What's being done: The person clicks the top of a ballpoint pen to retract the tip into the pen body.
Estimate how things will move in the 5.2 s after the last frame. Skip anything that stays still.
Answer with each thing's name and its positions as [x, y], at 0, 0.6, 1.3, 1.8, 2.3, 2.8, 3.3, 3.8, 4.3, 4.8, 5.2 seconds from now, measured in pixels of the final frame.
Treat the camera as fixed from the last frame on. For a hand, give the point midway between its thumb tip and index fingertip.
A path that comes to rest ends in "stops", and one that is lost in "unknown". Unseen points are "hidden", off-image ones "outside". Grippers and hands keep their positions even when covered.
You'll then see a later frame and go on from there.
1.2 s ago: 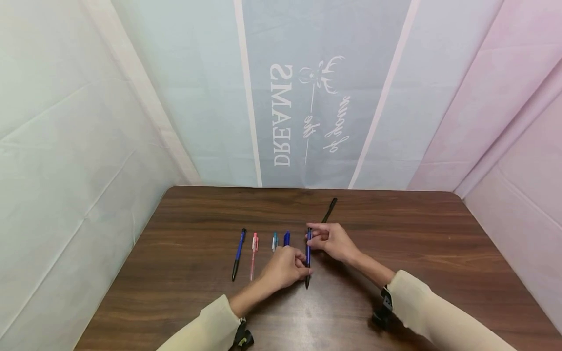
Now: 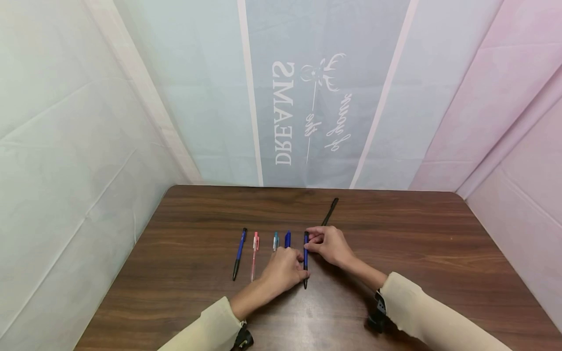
left hand: [311, 273] [311, 274] [311, 268] [313, 255] [314, 240] [318, 231] [322, 223] [327, 219] [330, 220] [330, 224] [330, 224]
right hand: [310, 240] [309, 242] [311, 241] [322, 237] [334, 228] [340, 216] [341, 205] stops

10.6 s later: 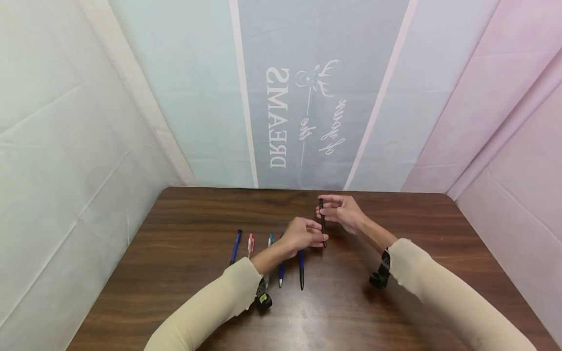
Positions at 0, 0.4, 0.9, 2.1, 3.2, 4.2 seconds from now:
black pen: [323, 223] [323, 229] [321, 236] [318, 254] [319, 261] hidden
left hand: [331, 236] [331, 243] [329, 251] [325, 270] [324, 281] unknown
right hand: [329, 205] [327, 210] [326, 216] [324, 231] [323, 239] unknown

